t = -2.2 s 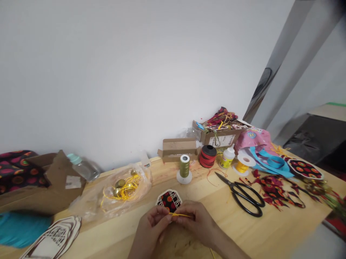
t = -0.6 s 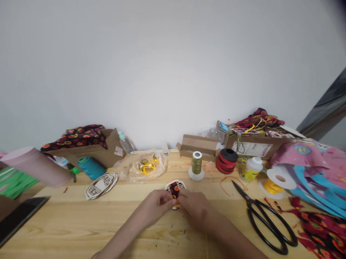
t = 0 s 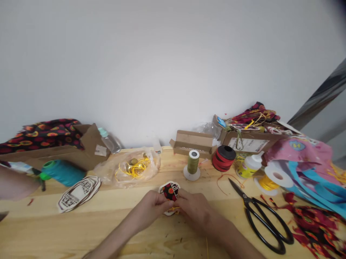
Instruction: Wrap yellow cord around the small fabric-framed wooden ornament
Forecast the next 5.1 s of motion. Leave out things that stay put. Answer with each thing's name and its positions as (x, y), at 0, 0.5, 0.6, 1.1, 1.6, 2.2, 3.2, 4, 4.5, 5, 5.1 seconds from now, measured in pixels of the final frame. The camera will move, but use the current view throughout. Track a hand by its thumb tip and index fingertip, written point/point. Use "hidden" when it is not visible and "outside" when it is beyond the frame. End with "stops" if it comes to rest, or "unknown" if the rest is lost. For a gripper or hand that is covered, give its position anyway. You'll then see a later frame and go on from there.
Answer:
yellow cord: (175, 209) (173, 206) (172, 204) (172, 198) (172, 196) (171, 196) (172, 198) (174, 199) (172, 198) (175, 195) (175, 195)
octagonal wooden ornament with patterned fabric: (170, 194) (170, 194) (169, 193) (169, 187) (167, 186) (167, 187) (170, 188) stops
left hand: (174, 201)/(160, 213) (175, 203)/(173, 216) (175, 199)/(173, 212) (168, 194)/(157, 210) (170, 195)/(169, 207) (172, 195)/(178, 197) (176, 200)/(181, 198) (175, 198)/(177, 206) (180, 201)/(186, 203) (178, 198)/(183, 198) (177, 198)/(183, 196)
right hand: (182, 209)/(175, 209) (179, 209)/(173, 209) (178, 206)/(173, 204) (182, 199)/(177, 200) (175, 200)/(172, 191) (183, 201)/(171, 194) (180, 199)/(171, 201) (181, 200)/(172, 202) (179, 202)/(171, 201) (181, 200)/(175, 203) (182, 201)/(174, 202)

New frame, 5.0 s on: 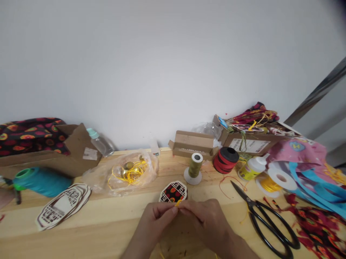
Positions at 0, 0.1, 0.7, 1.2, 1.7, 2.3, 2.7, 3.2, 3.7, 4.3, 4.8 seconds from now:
yellow cord: (178, 204) (178, 204) (177, 206) (177, 205) (178, 204) (175, 208) (178, 212) stops
octagonal wooden ornament with patterned fabric: (174, 194) (173, 194) (173, 195) (173, 195) (173, 194) (172, 196) (173, 198) (174, 199) (175, 201) (175, 201) (173, 199)
left hand: (181, 208)/(187, 206) (181, 208)/(187, 204) (183, 211)/(190, 208) (180, 211)/(190, 209) (179, 212)/(189, 209) (175, 207)/(179, 221) (179, 212)/(182, 231) (181, 215)/(185, 232) (183, 218)/(185, 240) (181, 217)/(188, 226) (178, 216)/(181, 214)
right hand: (185, 210)/(178, 213) (186, 211)/(177, 212) (189, 211)/(179, 214) (192, 211)/(178, 208) (188, 218)/(174, 209) (183, 211)/(176, 211) (186, 213)/(178, 212) (185, 209)/(182, 214) (182, 206)/(180, 214) stops

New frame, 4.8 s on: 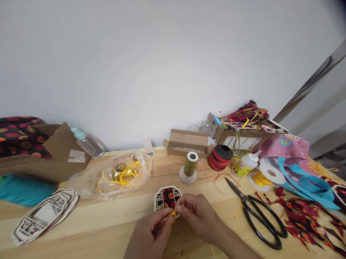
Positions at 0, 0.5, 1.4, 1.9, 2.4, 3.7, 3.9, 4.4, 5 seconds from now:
yellow cord: (174, 213) (175, 213) (176, 217) (175, 227) (168, 218) (170, 225) (174, 227) (168, 230) (167, 224)
octagonal wooden ornament with patterned fabric: (168, 200) (169, 198) (173, 211) (169, 211) (168, 204) (168, 215) (169, 217) (167, 214) (165, 213)
left hand: (174, 217)/(176, 215) (174, 217)/(177, 218) (176, 219)/(177, 222) (176, 232)/(174, 234) (165, 218)/(164, 222) (174, 230)/(179, 228) (174, 230)/(179, 230) (171, 230)/(168, 243) (169, 226)/(162, 243)
right hand: (179, 207)/(176, 214) (178, 207)/(175, 211) (176, 207)/(174, 207) (170, 215)/(171, 215) (169, 223)/(169, 219) (170, 226)/(173, 225) (175, 215)/(180, 220) (170, 234)/(159, 223) (167, 230)/(164, 221)

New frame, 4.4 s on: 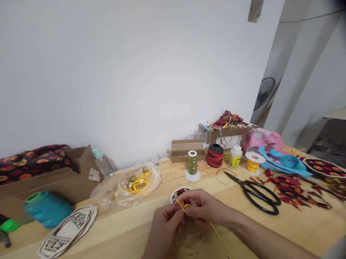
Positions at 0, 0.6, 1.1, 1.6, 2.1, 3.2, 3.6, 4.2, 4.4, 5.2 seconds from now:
octagonal wooden ornament with patterned fabric: (181, 196) (180, 196) (180, 196) (180, 196) (181, 196) (180, 203) (180, 205) (176, 197) stops
left hand: (186, 207)/(186, 220) (185, 202)/(181, 220) (186, 204)/(189, 217) (183, 204)/(184, 204) (183, 203)/(179, 198) (184, 203)/(179, 200) (183, 205)/(179, 199) (182, 206)/(181, 203) (184, 209)/(186, 209) (188, 205)/(189, 215)

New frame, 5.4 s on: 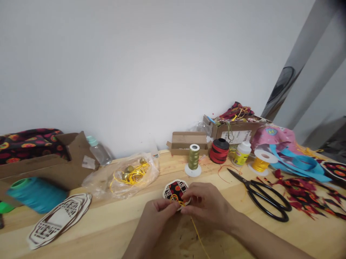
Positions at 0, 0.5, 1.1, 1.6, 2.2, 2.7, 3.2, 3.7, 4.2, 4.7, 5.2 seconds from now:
left hand: (182, 201)/(183, 210) (180, 200)/(182, 206) (178, 196)/(181, 200) (183, 201)/(187, 201) (183, 202)/(187, 201) (182, 202)/(187, 200) (180, 199)/(186, 200) (182, 202)/(186, 204) (181, 204)/(186, 209) (183, 204)/(186, 210) (183, 204)/(188, 209)
right hand: (183, 208)/(182, 203) (190, 202)/(187, 207) (189, 209)/(186, 195) (187, 203)/(179, 203) (190, 203)/(177, 203) (192, 202)/(179, 202) (190, 206)/(178, 198) (190, 198)/(187, 203) (185, 206)/(182, 206) (184, 205)/(180, 208) (187, 201)/(182, 205)

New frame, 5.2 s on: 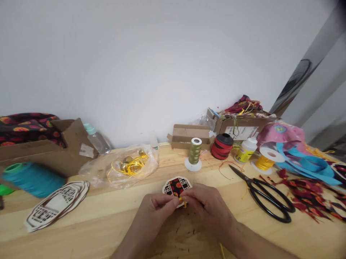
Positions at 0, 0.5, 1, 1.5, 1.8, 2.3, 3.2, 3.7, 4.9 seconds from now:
yellow cord: (182, 201) (183, 203) (183, 206) (185, 206) (185, 205) (181, 199) (184, 201) (185, 206) (190, 209)
octagonal wooden ornament with patterned fabric: (177, 189) (178, 191) (177, 190) (177, 192) (177, 192) (176, 192) (177, 193) (178, 196) (175, 199)
left hand: (180, 199)/(186, 204) (184, 206)/(190, 204) (185, 206)/(189, 205) (186, 208)/(189, 205) (185, 208)/(190, 204) (179, 201)/(182, 203) (181, 202)/(187, 206) (183, 201)/(185, 209) (183, 212)/(186, 222)
right hand: (185, 196)/(180, 200) (184, 197)/(180, 203) (183, 199)/(182, 204) (182, 198)/(183, 202) (183, 196)/(182, 200) (181, 203)/(177, 206) (183, 202)/(185, 204) (186, 189)/(187, 198) (197, 218)/(182, 208)

